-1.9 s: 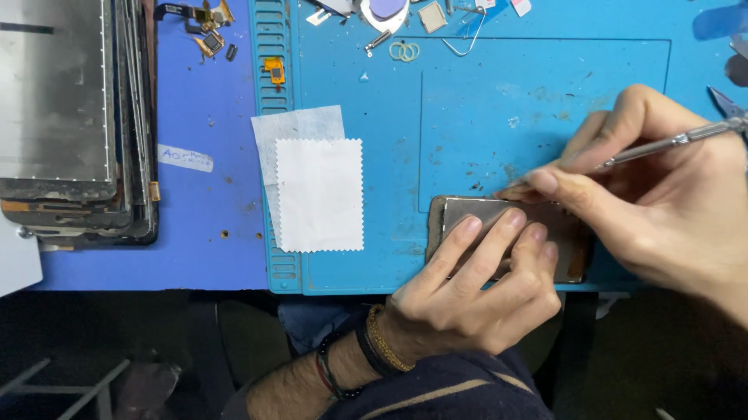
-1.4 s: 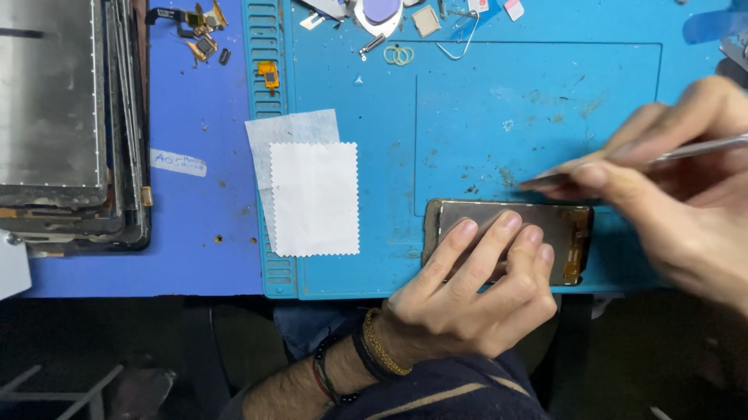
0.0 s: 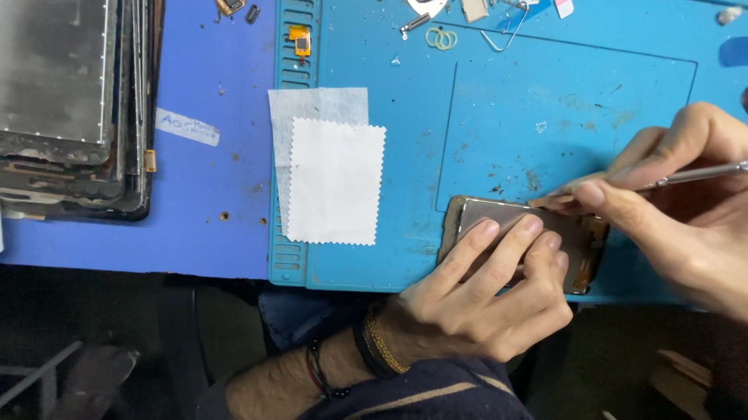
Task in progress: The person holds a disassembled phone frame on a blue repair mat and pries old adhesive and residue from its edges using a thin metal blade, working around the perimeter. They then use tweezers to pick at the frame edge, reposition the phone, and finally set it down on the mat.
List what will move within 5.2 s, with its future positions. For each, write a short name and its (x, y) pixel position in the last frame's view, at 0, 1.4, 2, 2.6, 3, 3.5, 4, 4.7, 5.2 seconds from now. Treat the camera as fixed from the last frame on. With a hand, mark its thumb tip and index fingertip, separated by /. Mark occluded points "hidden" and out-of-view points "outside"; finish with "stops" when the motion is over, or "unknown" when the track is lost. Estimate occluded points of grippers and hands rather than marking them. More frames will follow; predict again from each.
thin metal blade tool: (660, 182) (650, 176) (651, 174) (650, 175) (643, 170) (654, 176) (633, 175) (650, 179) (628, 175)
right hand: (586, 180)/(629, 182) (575, 177)/(620, 182) (577, 175)/(618, 180) (576, 174)/(617, 182) (567, 170)/(615, 177) (577, 176)/(624, 180) (563, 178)/(607, 182) (577, 179)/(614, 184) (553, 181)/(598, 186)

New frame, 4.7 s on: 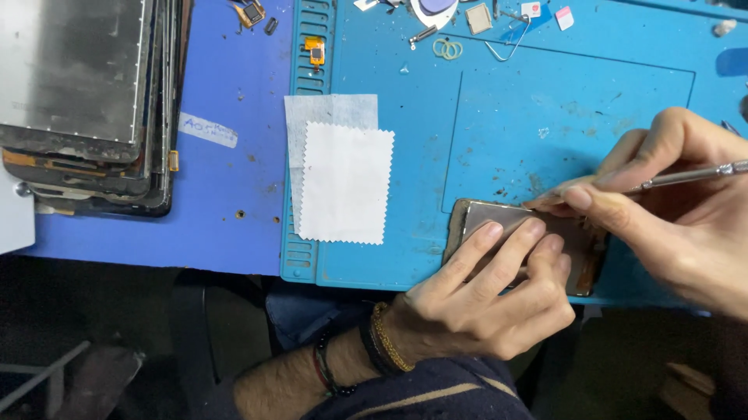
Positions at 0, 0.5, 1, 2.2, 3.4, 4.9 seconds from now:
thin metal blade tool: (649, 184) (627, 180) (651, 180) (652, 183) (649, 182) (627, 180)
right hand: (578, 184)/(613, 189) (554, 185)/(598, 190) (581, 179)/(623, 180) (585, 183)/(622, 182) (578, 184)/(620, 198) (563, 180)/(601, 185)

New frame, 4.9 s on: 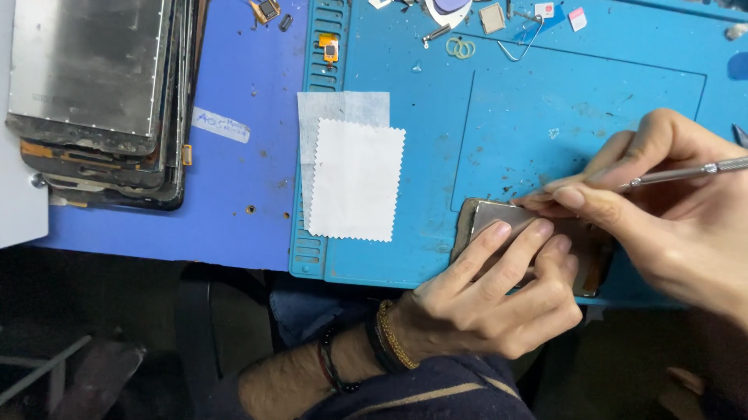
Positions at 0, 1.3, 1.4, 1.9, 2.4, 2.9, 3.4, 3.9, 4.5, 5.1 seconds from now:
thin metal blade tool: (637, 182) (629, 185) (648, 189) (630, 186) (616, 183) (627, 186) (639, 190) (618, 185) (624, 192) (631, 187)
left hand: (554, 280)/(548, 266) (554, 286)/(546, 273) (552, 281)/(538, 274) (550, 284)/(544, 270) (554, 288)/(546, 273) (553, 288)/(545, 273) (553, 287)/(540, 276) stops
right hand: (573, 181)/(611, 186) (562, 185)/(599, 190) (582, 187)/(615, 196) (563, 185)/(600, 193) (549, 185)/(589, 193) (553, 185)/(595, 194) (567, 188)/(608, 197) (550, 185)/(592, 197) (553, 190)/(591, 195) (561, 184)/(601, 193)

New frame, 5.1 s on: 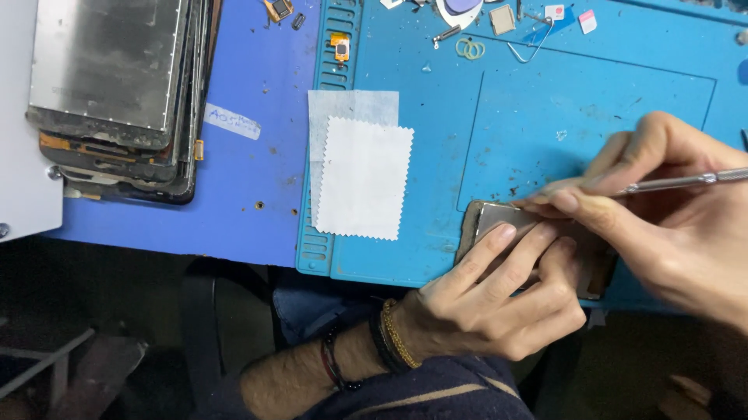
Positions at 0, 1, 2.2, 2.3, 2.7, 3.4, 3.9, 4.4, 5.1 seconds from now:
thin metal blade tool: (637, 188) (636, 183) (610, 176) (630, 181) (614, 178) (614, 177) (601, 174) (629, 183) (641, 175)
right hand: (567, 184)/(607, 193) (565, 186)/(604, 191) (541, 183)/(580, 189) (561, 179)/(600, 190) (542, 181)/(582, 186) (546, 179)/(583, 188) (533, 180)/(569, 188) (561, 183)/(598, 192) (581, 180)/(625, 155)

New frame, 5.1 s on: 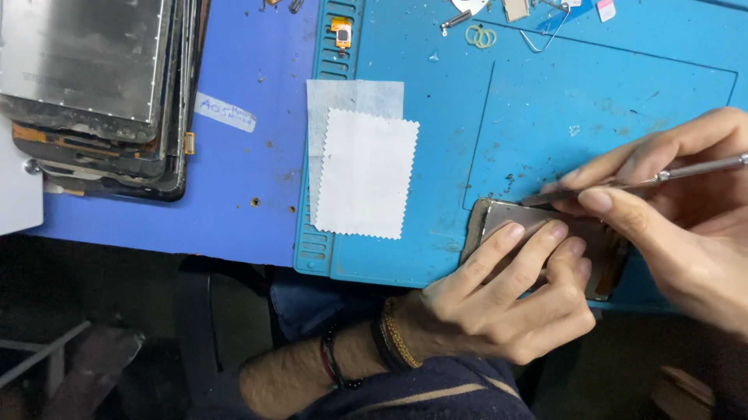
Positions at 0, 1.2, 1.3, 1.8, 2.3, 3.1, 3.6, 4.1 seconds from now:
phone display panel with orange flex cable: (545, 250) (540, 253) (541, 255) (541, 254) (540, 253) (539, 253) (545, 265) (551, 246)
thin metal blade tool: (660, 176) (622, 175) (641, 180) (632, 179) (626, 176) (618, 178) (679, 167) (700, 151)
right hand: (596, 180)/(645, 156) (555, 181)/(596, 175) (572, 183)/(613, 180) (567, 180)/(601, 179) (561, 182)/(597, 179) (552, 184)/(593, 181) (535, 202)/(576, 191) (565, 185)/(602, 178)

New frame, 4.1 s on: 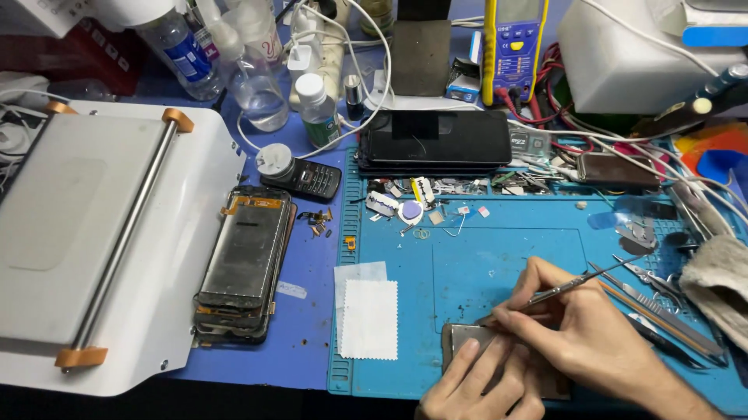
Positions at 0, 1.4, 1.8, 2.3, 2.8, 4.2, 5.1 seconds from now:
thin metal blade tool: (563, 287) (605, 310) (609, 308) (618, 294) (510, 347) (707, 323) (683, 309)
dirty gray rag: (718, 286) (718, 286) (718, 286) (718, 286) (718, 286) (718, 286) (741, 290)
left hand: (523, 388)/(519, 379) (509, 371)/(512, 355) (501, 369)/(511, 357) (504, 409)/(511, 401) outside (541, 407)/(519, 324) (541, 415)/(546, 337)
right hand: (500, 318)/(522, 311) (542, 306)/(558, 308) (545, 302)/(550, 309) (552, 277)/(561, 286) (499, 354)/(507, 369) (688, 346)/(656, 362) (708, 324)/(732, 297)

